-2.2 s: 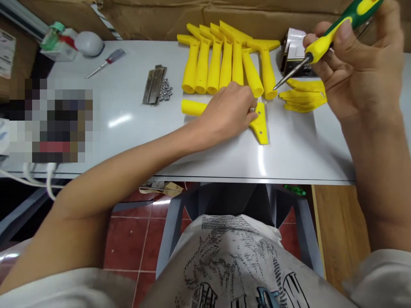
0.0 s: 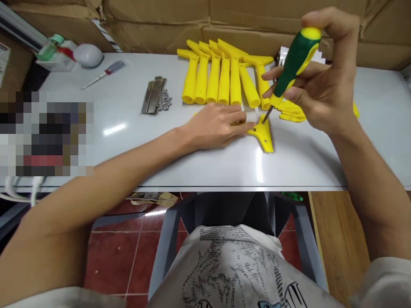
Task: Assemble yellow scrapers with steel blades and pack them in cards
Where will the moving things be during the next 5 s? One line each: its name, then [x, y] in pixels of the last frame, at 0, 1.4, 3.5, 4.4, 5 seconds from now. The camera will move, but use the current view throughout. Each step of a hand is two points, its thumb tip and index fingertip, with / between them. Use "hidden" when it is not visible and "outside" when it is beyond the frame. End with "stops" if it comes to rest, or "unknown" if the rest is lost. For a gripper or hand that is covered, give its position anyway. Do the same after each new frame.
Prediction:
left hand: [250, 132]/[255, 124] [244, 135]/[248, 128] [244, 135]/[249, 128] [241, 131]/[250, 129] [242, 137]/[250, 132]

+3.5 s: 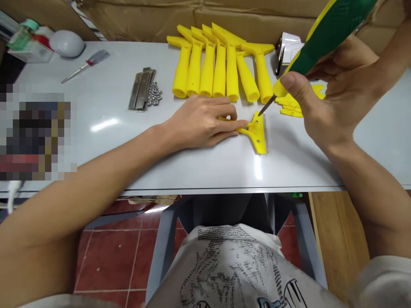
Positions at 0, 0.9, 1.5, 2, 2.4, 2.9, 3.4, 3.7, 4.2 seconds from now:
yellow scraper with steel blade: [238, 127] [233, 125] [235, 131] [230, 126] [227, 126] [224, 126] [236, 130] [228, 123] [228, 124]
green and yellow screwdriver: hidden [293, 64] [290, 57] [300, 57] [287, 69] [279, 69] [293, 63] [302, 59] [288, 64]

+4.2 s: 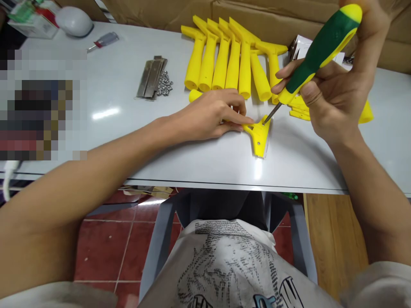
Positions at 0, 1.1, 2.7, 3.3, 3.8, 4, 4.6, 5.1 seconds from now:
green and yellow screwdriver: [308, 67] [313, 67] [307, 70] [309, 68] [311, 68] [319, 63] [313, 69] [307, 71]
left hand: [246, 124]/[256, 126] [247, 122]/[254, 123] [251, 132]/[255, 126] [253, 132]/[256, 127] [253, 132]/[253, 127] [251, 130]/[255, 125] [247, 125]/[257, 124] [245, 124]/[257, 126]
right hand: [296, 107]/[356, 15] [310, 83]/outside [288, 108]/[329, 12] [287, 104]/[299, 55] [300, 89]/[342, 12] [311, 85]/outside [298, 86]/[344, 6] [296, 94]/[328, 16]

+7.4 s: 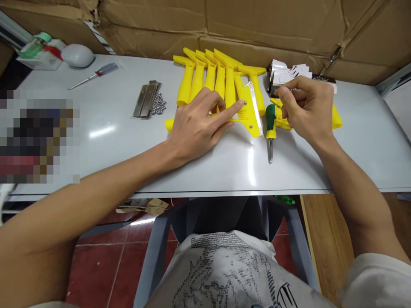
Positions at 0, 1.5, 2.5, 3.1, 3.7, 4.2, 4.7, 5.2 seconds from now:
yellow scraper with steel blade: [225, 117] [229, 110] [180, 51] [184, 60] [191, 62] [195, 64] stops
black and white packaging card: [287, 83] [287, 83] [296, 62] [252, 97] [248, 100] [253, 99] [236, 122] [242, 112]
left hand: [232, 123]/[241, 102] [231, 118]/[237, 95] [178, 43]/[187, 46] [180, 52]/[189, 45] [191, 63]/[195, 51] [214, 66]/[188, 60] [217, 70]/[207, 65] [211, 70]/[201, 59]
right hand: [266, 92]/[272, 105] [265, 96]/[269, 105] [289, 68]/[292, 87] [252, 105]/[258, 117] [245, 115]/[260, 92] [247, 111]/[249, 99] [242, 136]/[236, 114] [247, 118]/[247, 103]

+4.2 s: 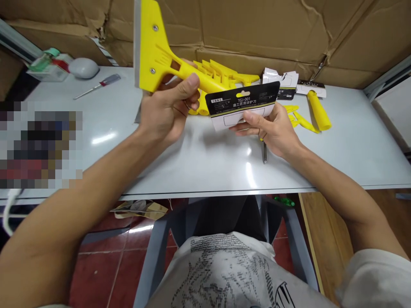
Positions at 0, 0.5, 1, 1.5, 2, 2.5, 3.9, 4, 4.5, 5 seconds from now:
yellow scraper with steel blade: [191, 75] [193, 74] [191, 74] [226, 115] [247, 130] [254, 139] [328, 109] [327, 108] [324, 104] [321, 103]
black and white packaging card: [243, 105] [230, 126] [234, 117] [233, 124] [239, 111] [235, 122] [324, 85] [322, 85] [316, 83] [314, 83]
left hand: [208, 77]/[185, 72] [210, 81]/[202, 76] [204, 81]/[196, 71] [234, 118]/[222, 99] [227, 106]/[215, 94] [234, 125]/[221, 125] [213, 109]/[215, 99] [212, 109]/[214, 99] [212, 112]/[215, 104] [212, 113]/[215, 104]
right hand: [238, 116]/[242, 105] [235, 138]/[230, 119] [239, 122]/[241, 108] [240, 120]/[240, 107] [246, 115]/[247, 96] [239, 117]/[242, 89] [315, 89]/[327, 78] unknown

